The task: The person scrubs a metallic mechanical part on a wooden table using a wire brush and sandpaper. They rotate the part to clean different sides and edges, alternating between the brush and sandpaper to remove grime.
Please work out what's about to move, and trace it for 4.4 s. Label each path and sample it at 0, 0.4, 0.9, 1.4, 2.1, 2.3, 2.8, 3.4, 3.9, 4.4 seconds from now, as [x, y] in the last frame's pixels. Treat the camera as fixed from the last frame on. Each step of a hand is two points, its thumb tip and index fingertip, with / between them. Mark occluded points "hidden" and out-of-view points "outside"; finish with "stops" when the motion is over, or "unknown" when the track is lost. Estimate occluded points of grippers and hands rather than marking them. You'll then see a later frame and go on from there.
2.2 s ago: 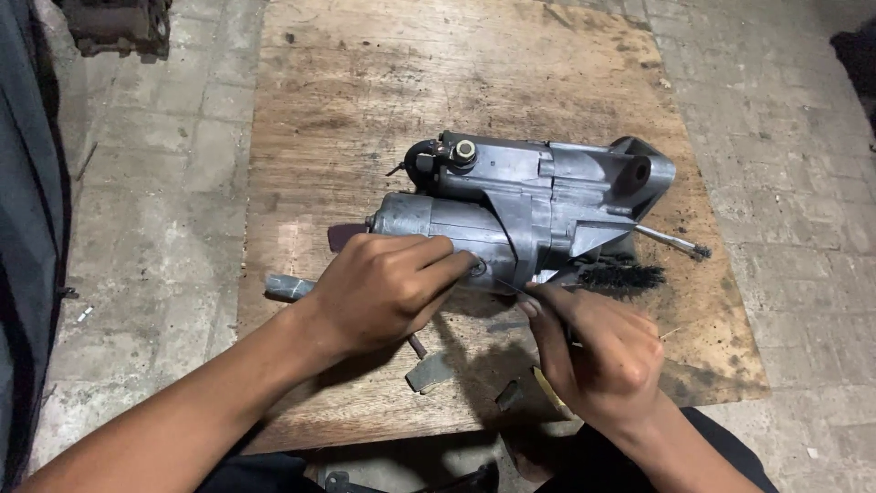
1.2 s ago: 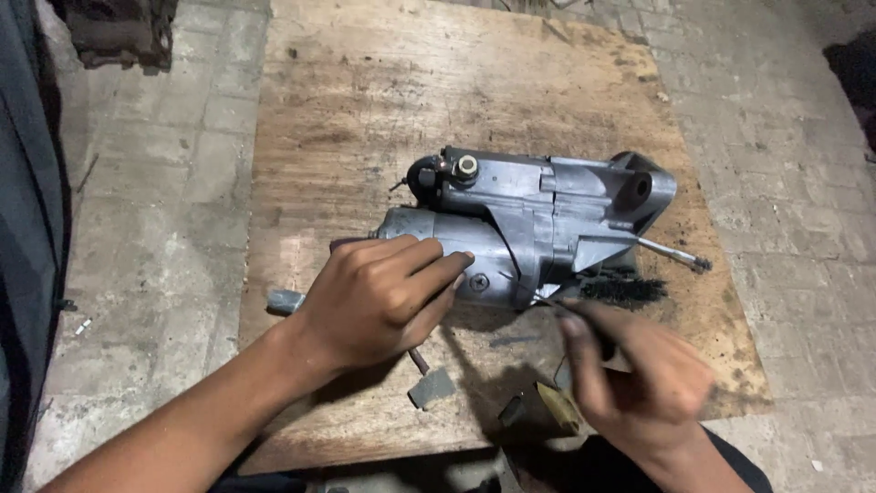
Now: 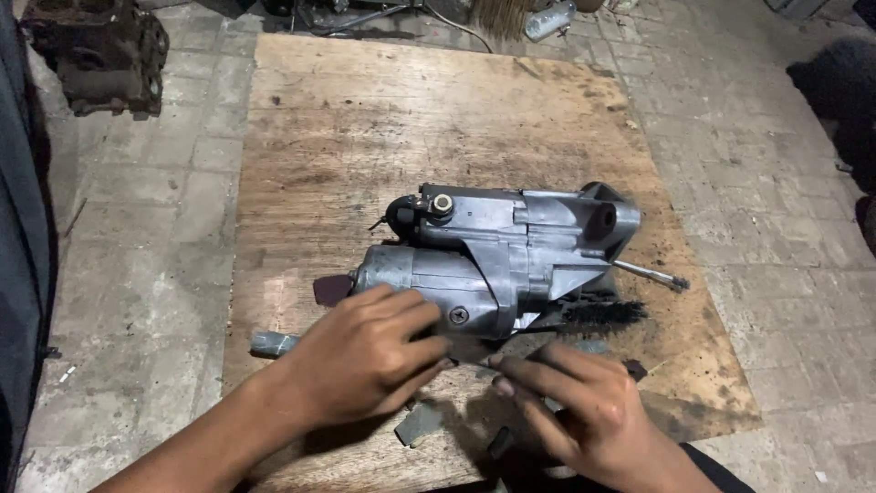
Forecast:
flat metal scraper blade: [468, 363] [438, 315] [414, 317] [430, 330] [423, 310] [421, 305] [413, 280] stops
small wire brush with silver handle: [650, 274] [650, 274] [635, 266] [637, 268] [679, 243] [688, 261] [470, 340] [467, 367] [463, 355] [459, 343]
left hand: [440, 362]/[443, 350] [416, 337]/[418, 322] [408, 345]/[401, 328] [421, 337]/[434, 326] [417, 318]/[414, 310] [411, 307]/[407, 296] [399, 282]/[394, 266] [397, 282]/[395, 257] [397, 284]/[393, 276] [394, 285]/[394, 271]
right hand: [513, 389]/[506, 366] [701, 242]/[694, 235] [638, 264]/[637, 251] [639, 269]/[632, 260] [665, 256]/[668, 241] [700, 244]/[711, 239] [492, 358]/[474, 359] [484, 378]/[473, 400] [452, 441]/[440, 426] [446, 399]/[451, 413]

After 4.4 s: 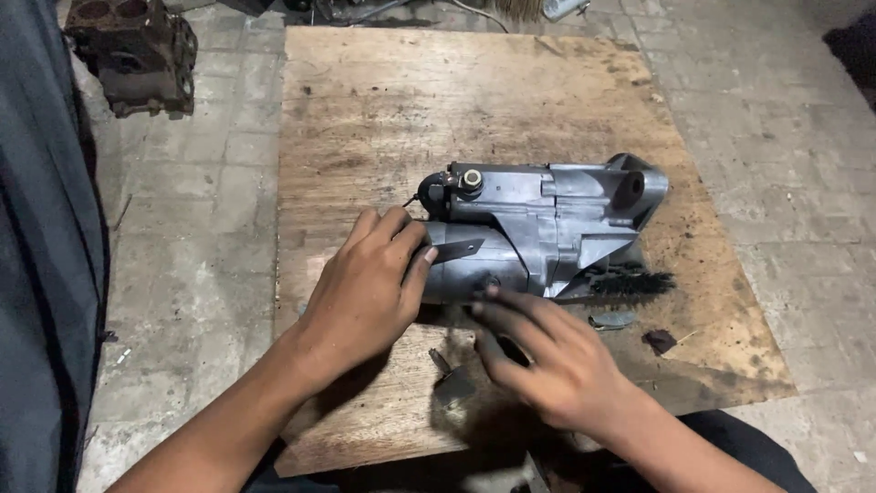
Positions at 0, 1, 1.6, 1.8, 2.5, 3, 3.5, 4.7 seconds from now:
flat metal scraper blade: [450, 252] [450, 253] [456, 246] [476, 250] [473, 261] [487, 256] [488, 259] [501, 276]
small wire brush with silver handle: [490, 308] [521, 336] [709, 252] [771, 206] [683, 258] hidden hidden hidden
left hand: [429, 254]/[427, 242] [430, 258]/[427, 244] [455, 262]/[458, 230] [471, 266]/[474, 238] [469, 281]/[466, 252] [450, 270]/[478, 267] [475, 280]/[484, 269] [508, 286]/[487, 255]
right hand: [480, 358]/[486, 369] [528, 350]/[530, 356] [725, 222]/[719, 226] [775, 180]/[763, 183] [688, 214]/[687, 217] [682, 216]/[677, 218] [678, 219]/[672, 218] [670, 223]/[663, 221]

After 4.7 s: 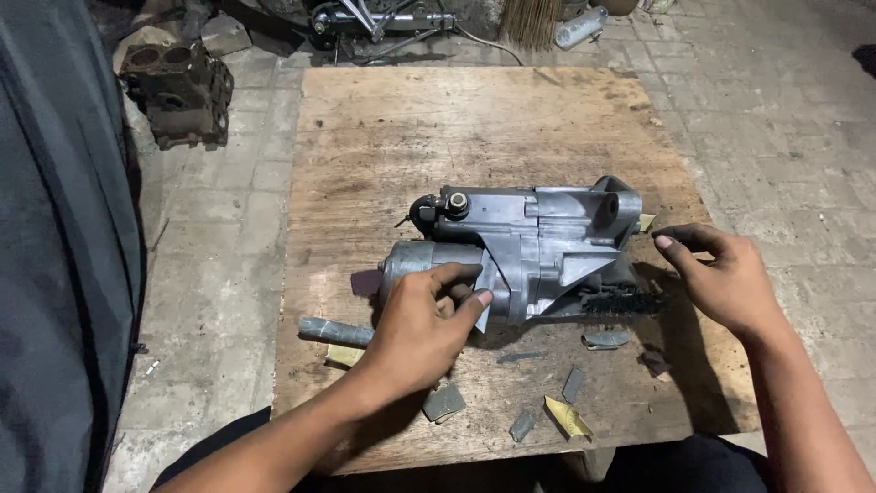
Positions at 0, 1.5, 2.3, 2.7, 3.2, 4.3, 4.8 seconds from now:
flat metal scraper blade: [485, 290] [522, 378] [493, 321] [505, 325] [492, 323] [482, 318] [485, 282]
left hand: [489, 300]/[473, 271] [524, 394]/[522, 359] [496, 343]/[495, 293] [500, 352]/[512, 303] [487, 353]/[498, 306] [474, 329]/[482, 303] [488, 292]/[485, 266]
right hand: [660, 241]/[656, 239] [649, 244]/[647, 241] [651, 248]/[647, 245] [652, 249]/[648, 246] [651, 250]/[646, 247] [647, 252]/[641, 251] [643, 254]/[635, 253]

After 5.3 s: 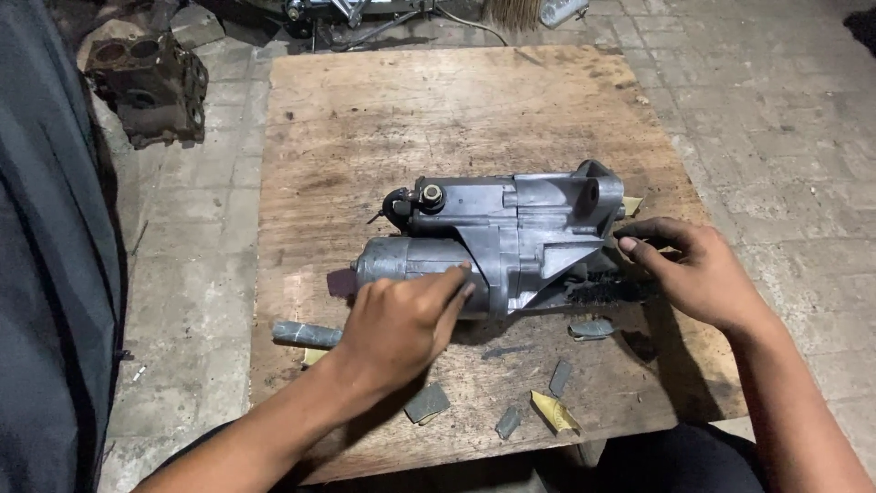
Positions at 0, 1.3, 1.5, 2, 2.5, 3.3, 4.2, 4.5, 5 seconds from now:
left hand: [470, 291]/[474, 269] [465, 283]/[476, 275] [462, 286]/[475, 267] [465, 287]/[478, 275] [472, 292]/[481, 279] [466, 297]/[477, 287] [429, 290]/[476, 268] [438, 286]/[477, 265] [431, 290]/[484, 265]

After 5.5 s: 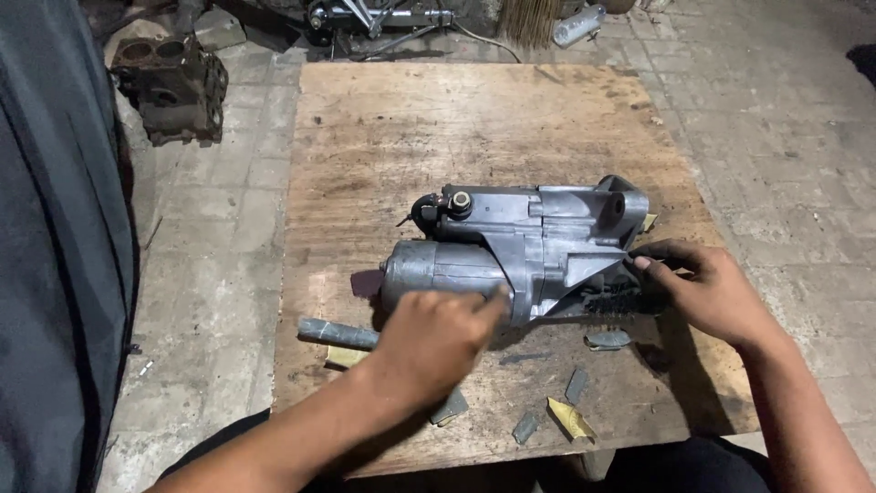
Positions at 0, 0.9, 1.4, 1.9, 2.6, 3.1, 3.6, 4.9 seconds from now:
gray metal starter motor: [515, 253] [515, 253] [515, 253] [514, 253] [514, 253] [518, 261] [531, 268] [511, 213]
flat metal scraper blade: hidden [480, 321] [495, 357] [552, 293] [552, 288] [563, 296] [575, 297] [613, 214]
left hand: [455, 302]/[504, 287] [478, 331]/[496, 309] [488, 338]/[495, 320] [440, 328]/[423, 233] [447, 332]/[429, 237] [463, 348]/[434, 248] [467, 354]/[438, 270] [464, 229]/[425, 195]
right hand: [639, 261]/[633, 260] [483, 417]/[489, 374] [506, 390]/[509, 372] [568, 323]/[581, 317] [568, 323]/[574, 281] [576, 321]/[574, 299] [580, 309]/[582, 308] [625, 228]/[627, 232]

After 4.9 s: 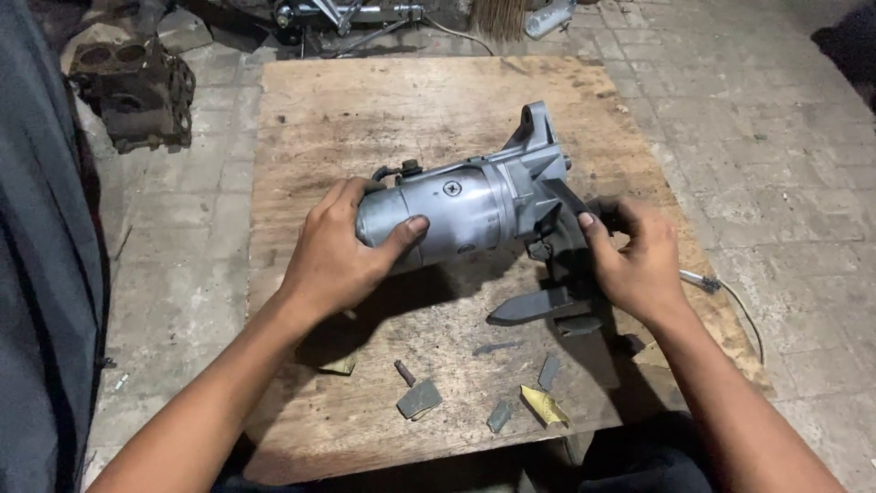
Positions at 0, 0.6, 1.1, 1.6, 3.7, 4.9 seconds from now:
gray metal starter motor: [472, 205] [469, 209] [472, 216] [422, 242] [429, 244] [430, 241]
flat metal scraper blade: [571, 201] [544, 234] [554, 218] [537, 243] [547, 260] [523, 270]
left hand: [419, 223]/[382, 191] [406, 282]/[385, 190] [406, 291]/[398, 199] [332, 307]/[341, 204] [442, 455]/[467, 460] [427, 295]/[412, 201]
right hand: [582, 214]/[585, 219] [545, 255]/[549, 245] [555, 234]/[559, 235] [530, 261]/[525, 249] [563, 281]/[526, 260] [548, 284]/[525, 268]

